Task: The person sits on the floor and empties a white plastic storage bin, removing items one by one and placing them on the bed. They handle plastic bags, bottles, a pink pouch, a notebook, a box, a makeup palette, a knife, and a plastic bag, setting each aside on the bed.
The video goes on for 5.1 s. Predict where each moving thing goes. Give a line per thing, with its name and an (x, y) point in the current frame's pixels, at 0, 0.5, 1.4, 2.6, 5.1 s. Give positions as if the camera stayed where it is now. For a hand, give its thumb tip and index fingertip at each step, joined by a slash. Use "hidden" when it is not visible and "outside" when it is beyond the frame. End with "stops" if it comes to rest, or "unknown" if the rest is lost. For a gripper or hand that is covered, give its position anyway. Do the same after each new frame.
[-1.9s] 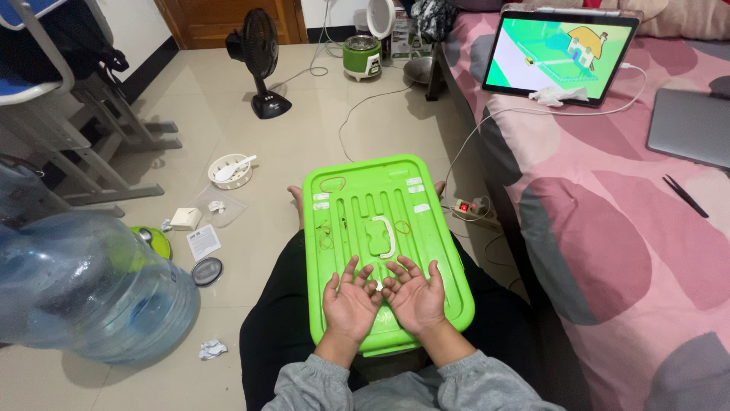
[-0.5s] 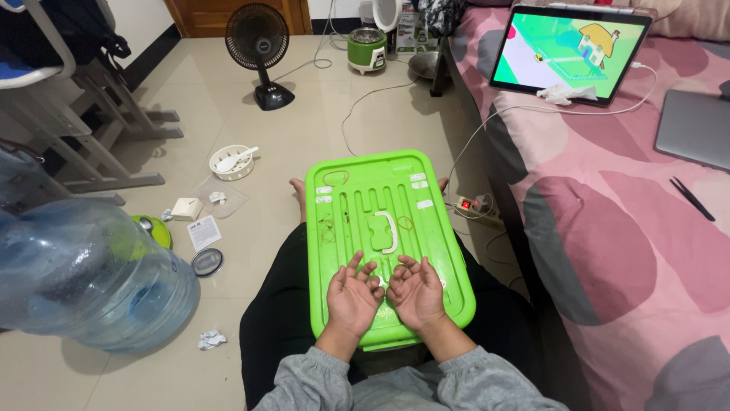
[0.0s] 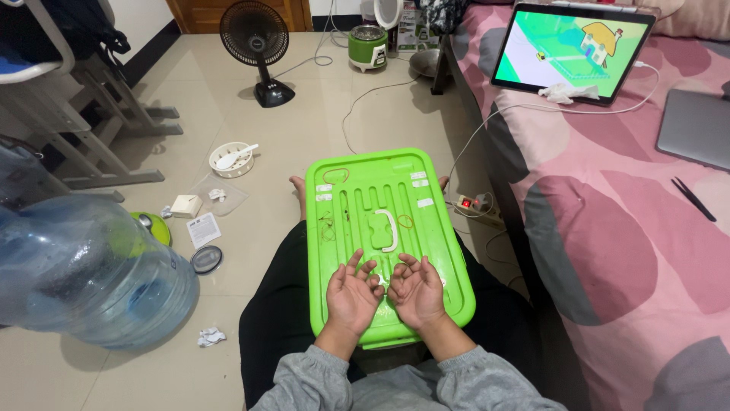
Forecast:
green plastic bin lid: (387, 240) (387, 240) (383, 239) (217, 358) outside
knotted white plastic bag: hidden hidden hidden (368, 279) (387, 267)
left hand: (342, 264)/(361, 254) (342, 265)/(360, 254) (326, 256)/(326, 251) outside unknown
right hand: (425, 257)/(402, 258) (424, 257)/(403, 258) (455, 257)/(468, 247) (298, 319)/(298, 295) (408, 269)/(407, 263)

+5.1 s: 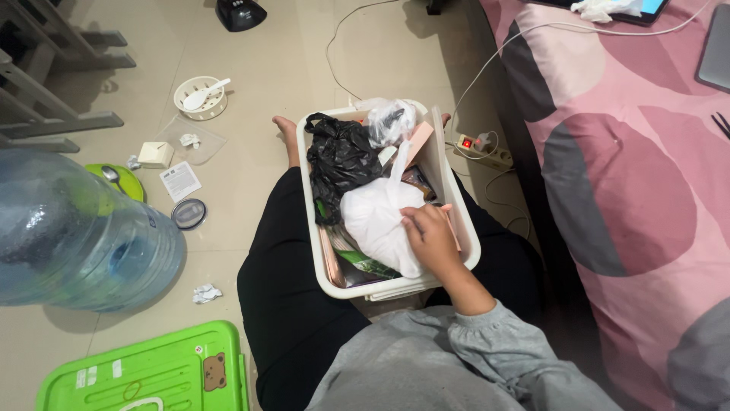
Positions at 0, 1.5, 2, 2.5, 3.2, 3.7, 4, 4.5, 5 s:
knotted white plastic bag: (382, 220) (314, 225) (124, 347) (162, 373) (108, 409) stops
black plastic bag: (340, 158) (340, 158) (340, 158) (337, 143) (335, 198) (264, 286) (219, 293) (152, 353) (172, 354)
right hand: (404, 221)/(404, 213) (358, 270)/(349, 260) (331, 195)/(335, 167) (338, 179)/(342, 170) (378, 195)/(375, 188) (295, 290)/(290, 275) (296, 291)/(285, 264) (313, 278)/(304, 254) (360, 253)/(360, 228)

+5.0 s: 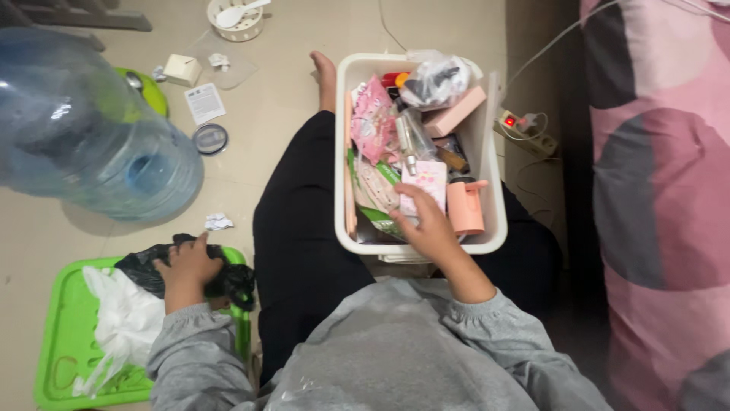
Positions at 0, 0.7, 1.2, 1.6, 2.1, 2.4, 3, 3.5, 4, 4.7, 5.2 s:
black plastic bag: (188, 271) (171, 265) stops
small clear bottle with silver cap: (406, 143) (406, 143) (403, 136) (403, 136) (293, 140) (229, 185) (207, 211) (206, 216) (210, 211) stops
small pink bottle: hidden hidden hidden hidden hidden hidden hidden hidden (380, 133) (348, 122) (200, 159)
left hand: (219, 260)/(205, 234) (413, 172)/(398, 147) (415, 161)/(390, 142) (401, 160)/(389, 141) (296, 139)/(282, 127) (234, 185)/(222, 177) (205, 209)/(197, 200) (208, 208)/(169, 202) (311, 160)/(286, 135) (362, 142)/(337, 115) (218, 158)/(189, 157)
right hand: (394, 215)/(400, 189) (440, 216)/(468, 191) (439, 216)/(465, 194) (435, 212)/(461, 191) (440, 212)/(463, 193) (375, 213)/(387, 191) (342, 225)/(347, 203) (352, 205)/(359, 189) (377, 146)/(402, 130) (386, 176)/(405, 143) (378, 182)/(388, 153)

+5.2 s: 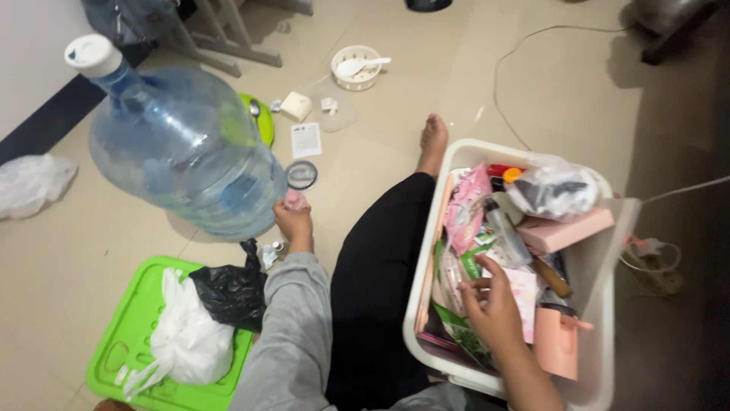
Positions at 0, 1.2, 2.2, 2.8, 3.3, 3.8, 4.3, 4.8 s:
small pink bottle: (293, 202) (299, 216) stops
clear spray bottle with black collar: (505, 232) (507, 230) (356, 188) (338, 203) (326, 191) (327, 198) stops
pink baby wipes pack: (465, 208) (465, 208) (465, 208) (465, 208) (465, 208) (465, 208) (498, 208) (559, 196)
left hand: (308, 204)/(284, 198) (347, 231)/(301, 219) (369, 196)/(340, 179) (348, 213)/(328, 199) (341, 196)/(315, 190) (350, 212)/(318, 213) (468, 270)/(462, 243) (482, 290)/(467, 242)
right hand: (462, 288)/(479, 259) (510, 246)/(520, 244) (502, 269)/(468, 280) (474, 286)/(469, 289) (467, 271)/(462, 275) (457, 270)/(460, 247) (475, 268)/(496, 235) (489, 293)/(516, 263)

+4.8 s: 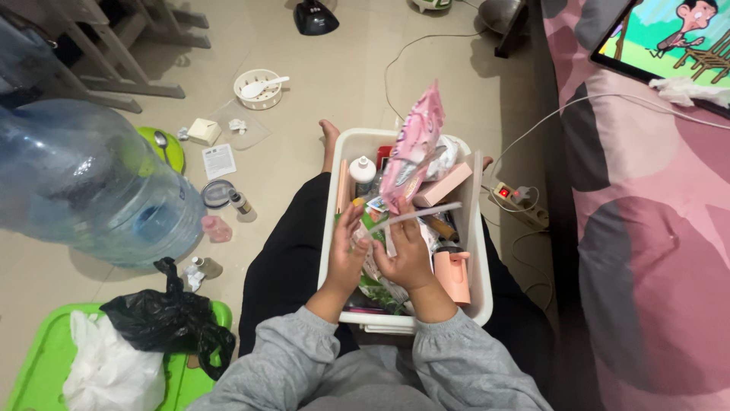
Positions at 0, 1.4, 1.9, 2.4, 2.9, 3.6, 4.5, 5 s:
pink baby wipes pack: (412, 151) (435, 235) (457, 264) (436, 276) (427, 298) outside outside outside
left hand: (366, 238)/(352, 205) (401, 291)/(413, 264) (420, 309)/(425, 274) (395, 294)/(417, 294) (376, 290)/(396, 270) (375, 284)/(395, 278) (336, 245)/(318, 215) (337, 246)/(325, 215)
right hand: (377, 243)/(387, 209) (440, 307)/(449, 300) (461, 271)/(481, 266) (409, 311)/(448, 251) (509, 282)/(516, 248) outside (423, 292)/(451, 261) (427, 294)/(449, 256)

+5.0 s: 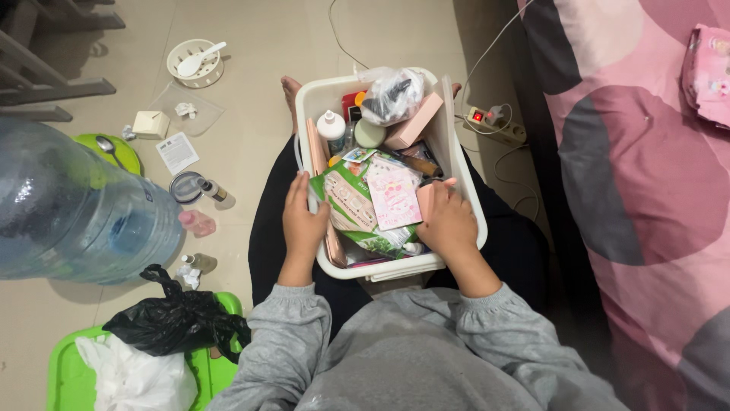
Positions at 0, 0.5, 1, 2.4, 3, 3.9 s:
peach water pump with hose: (433, 201) (432, 198) (425, 200) (398, 243) (398, 238) (134, 243)
left hand: (325, 201)/(304, 172) (276, 189)/(242, 165) (382, 234)/(387, 208) (415, 249)/(375, 226) (408, 246)/(374, 218) (177, 247)/(142, 210)
right hand: (424, 225)/(438, 184) (451, 197)/(465, 168) (429, 220)/(461, 160) (400, 259)/(397, 198) (400, 244)/(396, 203) (291, 311)/(275, 268)

